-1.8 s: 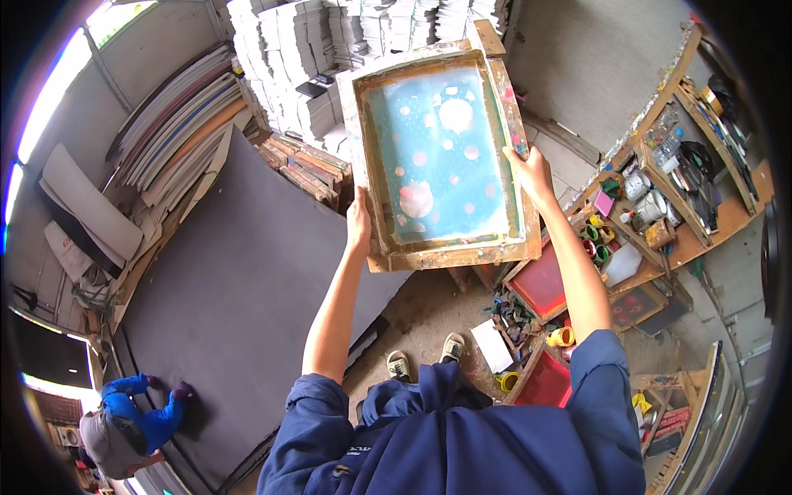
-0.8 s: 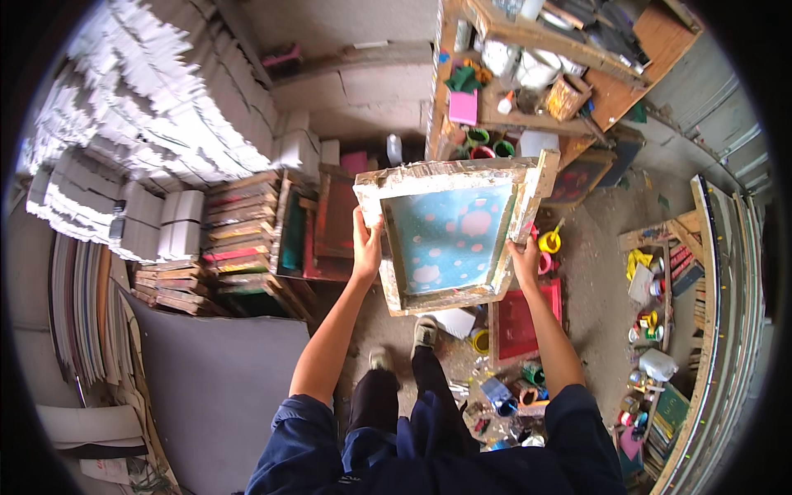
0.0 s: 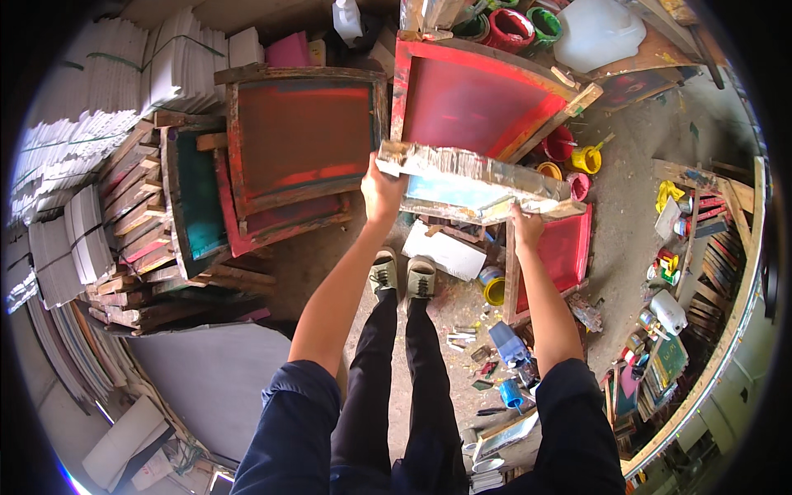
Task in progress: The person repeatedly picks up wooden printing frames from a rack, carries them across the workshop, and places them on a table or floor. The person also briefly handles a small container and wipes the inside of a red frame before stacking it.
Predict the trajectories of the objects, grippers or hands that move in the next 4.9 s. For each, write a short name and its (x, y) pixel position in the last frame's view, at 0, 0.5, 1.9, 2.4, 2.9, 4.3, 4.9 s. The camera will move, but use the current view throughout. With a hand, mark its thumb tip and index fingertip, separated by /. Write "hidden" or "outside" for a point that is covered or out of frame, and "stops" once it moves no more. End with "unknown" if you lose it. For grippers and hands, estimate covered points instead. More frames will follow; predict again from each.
wooden frame with blue dotted screen: (464, 192) (461, 146) (448, 168) stops
wooden frame with green screen: hidden hidden (203, 279) (203, 279) (207, 289) (116, 401) hidden
left hand: (410, 170)/(387, 155) (416, 115)/(390, 104) (218, 375)/(211, 373) (191, 286)/(191, 289) (202, 278)/(206, 290) (100, 425)/(108, 414) unknown
right hand: (513, 206)/(519, 210) (507, 158)/(514, 165) (255, 300)/(247, 296) (201, 282)/(189, 272) (215, 296)/(200, 291) unknown

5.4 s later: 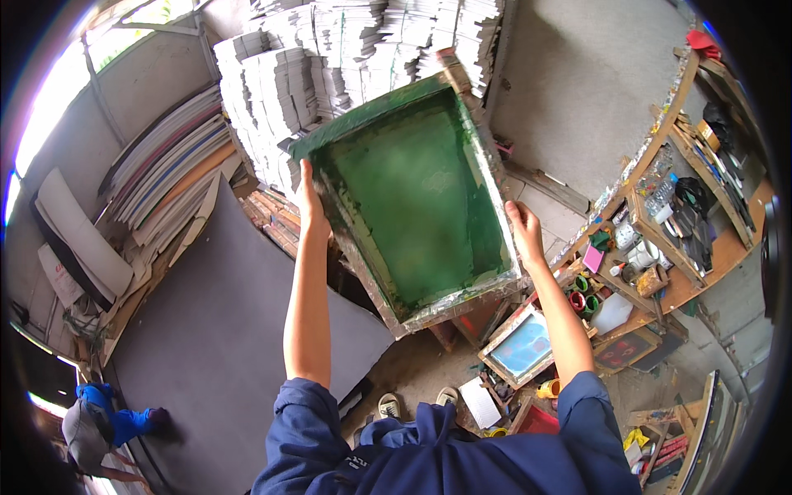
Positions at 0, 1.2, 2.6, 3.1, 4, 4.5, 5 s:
wooden frame with green screen: (408, 198) (560, 251) (523, 354) (518, 346) stops
left hand: (303, 160)/(313, 167) (506, 241)/(499, 224) (503, 342)/(498, 332) (460, 362)/(452, 353) (338, 286)/(336, 282) (341, 288)/(338, 282) (336, 284)/(331, 275)
right hand: (509, 205)/(507, 204) (601, 289)/(605, 285) (535, 381)/(540, 384) (484, 386)/(488, 385) (388, 284)/(385, 281) (374, 290)/(377, 276) (361, 290)/(368, 283)

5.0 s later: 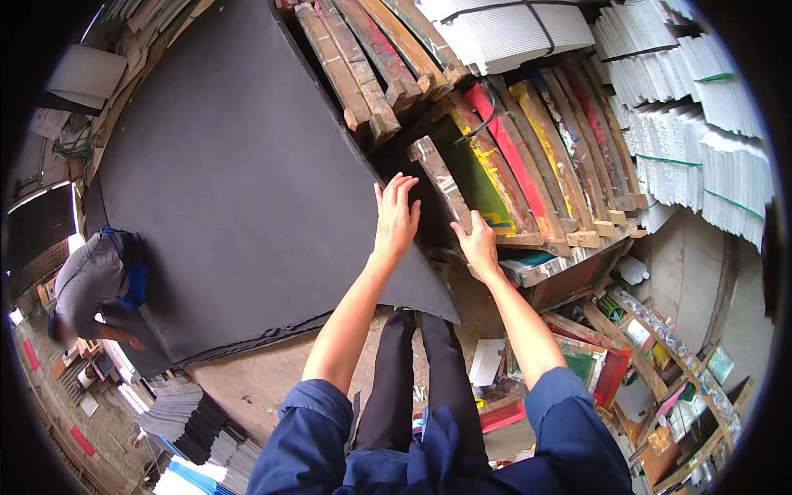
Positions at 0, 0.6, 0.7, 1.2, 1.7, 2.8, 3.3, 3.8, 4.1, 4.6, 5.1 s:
wooden frame with brown screen and teal border: (439, 188) (579, 382) (613, 440) outside (666, 486) (604, 483) (539, 401) (550, 374) (545, 371) stops
left hand: (417, 202)/(416, 181) (520, 256)/(511, 160) (594, 324)/(603, 188) (708, 460)/(704, 422) unknown
right hand: (456, 224)/(474, 212) (617, 387)/(649, 359) (651, 436)/(680, 407) unknown

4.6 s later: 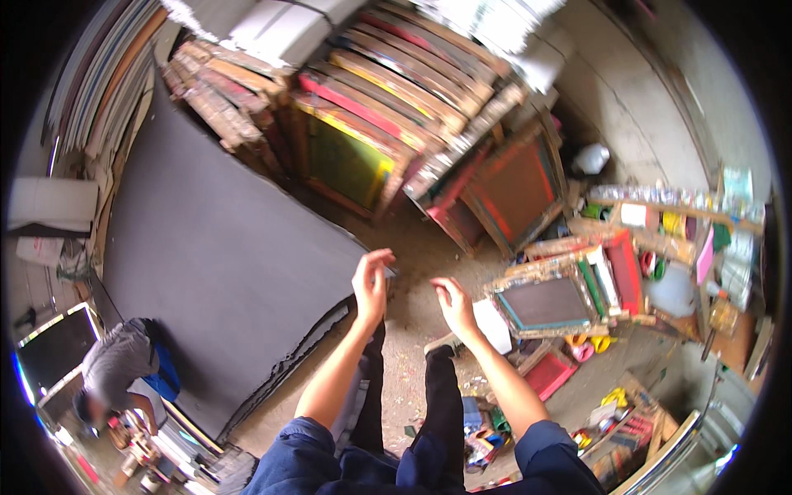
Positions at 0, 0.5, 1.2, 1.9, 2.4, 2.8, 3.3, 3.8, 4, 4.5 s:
wooden frame with yellow-green screen: (344, 158) (344, 158) (348, 154) (327, 169) (292, 131) (232, 72) outside (482, 83) (553, 130) (573, 181)
left hand: (383, 261)/(388, 253) (336, 147)/(334, 140) (364, 130)/(350, 134) (326, 165)/(317, 162) (263, 102)/(266, 107) (139, 1)/outside outside (186, 16)/(230, 17) (239, 31)/(269, 32) (396, 119)/(408, 114)
right hand: (441, 288)/(438, 281) (385, 161)/(389, 137) (388, 166)/(384, 145) (367, 212)/(369, 174) (321, 214)/(367, 131) unknown

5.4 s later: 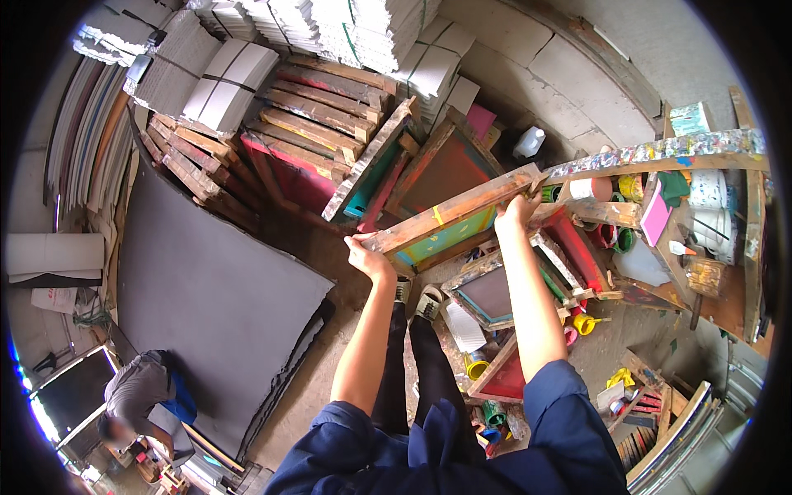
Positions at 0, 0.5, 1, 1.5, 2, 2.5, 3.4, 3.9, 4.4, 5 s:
wooden frame with yellow-green screen: (445, 229) (460, 227) (475, 228) (491, 228) (501, 233) (475, 232) (433, 203) (421, 213) stops
wooden frame with orange-brown screen: (445, 176) (445, 176) (445, 176) (454, 171) (475, 171) (435, 193) (388, 181) (366, 203) stops
left hand: (346, 237)/(374, 235) (375, 231)/(395, 238) (403, 211)/(398, 199) (409, 188)/(408, 167) (437, 206)/(435, 184) (390, 228)/(380, 200) (393, 219)/(376, 195) (347, 270)/(333, 253) (282, 222)/(284, 213) (326, 160)/(297, 162)
right hand: (526, 187)/(538, 186) (462, 212)/(475, 213) (479, 230)/(493, 221) (495, 242)/(509, 233) (502, 247)/(515, 235) (469, 235)/(483, 224) (407, 198)/(430, 187) (433, 244)/(440, 229) (382, 204)/(387, 187) (357, 193)/(380, 158)

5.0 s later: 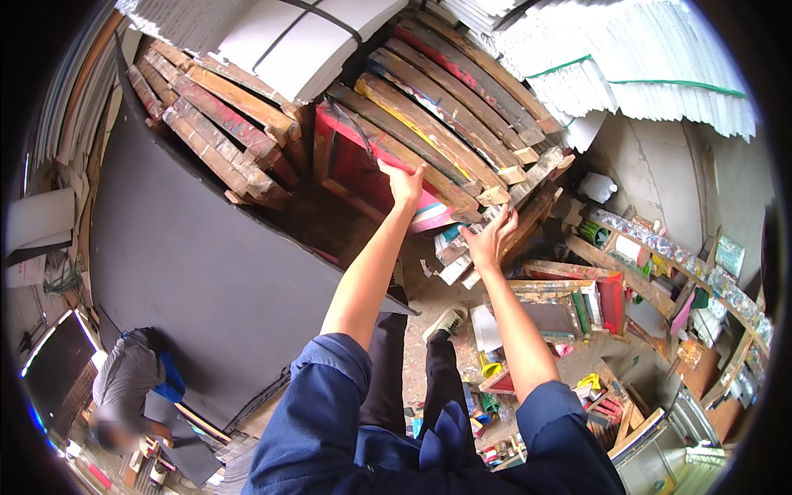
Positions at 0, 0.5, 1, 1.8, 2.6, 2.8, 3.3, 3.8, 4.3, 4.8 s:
wooden frame with red screen and red edge: (377, 167) (371, 183) (361, 200) (379, 174) (390, 175) (387, 173) stops
wooden frame with dark green screen: (402, 142) (402, 142) (402, 142) (402, 142) (402, 142) (402, 142) (377, 148) stops
wooden frame with yellow-stained edge: (427, 130) (427, 130) (427, 130) (427, 130) (426, 129) (424, 131) (413, 150) stops
wooden frame with white and blue paint specks: (448, 109) (448, 109) (448, 109) (448, 109) (448, 109) (448, 109) (448, 112) (436, 122) (430, 128) (424, 130)
plain brown wooden frame: (462, 92) (462, 92) (462, 92) (462, 92) (462, 92) (462, 92) (462, 92) (462, 92) (462, 92) (442, 116)
left hand: (421, 166)/(377, 156) (397, 190)/(356, 177) (390, 211)/(353, 198) (458, 188)/(459, 170) (466, 178)/(471, 150) (471, 179)/(472, 146) (457, 192)/(456, 165) (453, 195)/(453, 170) (463, 171)/(465, 135) (463, 175)/(462, 135)
right hand: (464, 227)/(508, 203) (476, 226)/(498, 203) (483, 211)/(475, 188) (502, 202)/(501, 184) (515, 183)/(523, 168) (520, 178)/(524, 167) (521, 179)/(524, 168) (509, 191)/(514, 185) (508, 198)/(508, 195) (516, 184)/(515, 168)

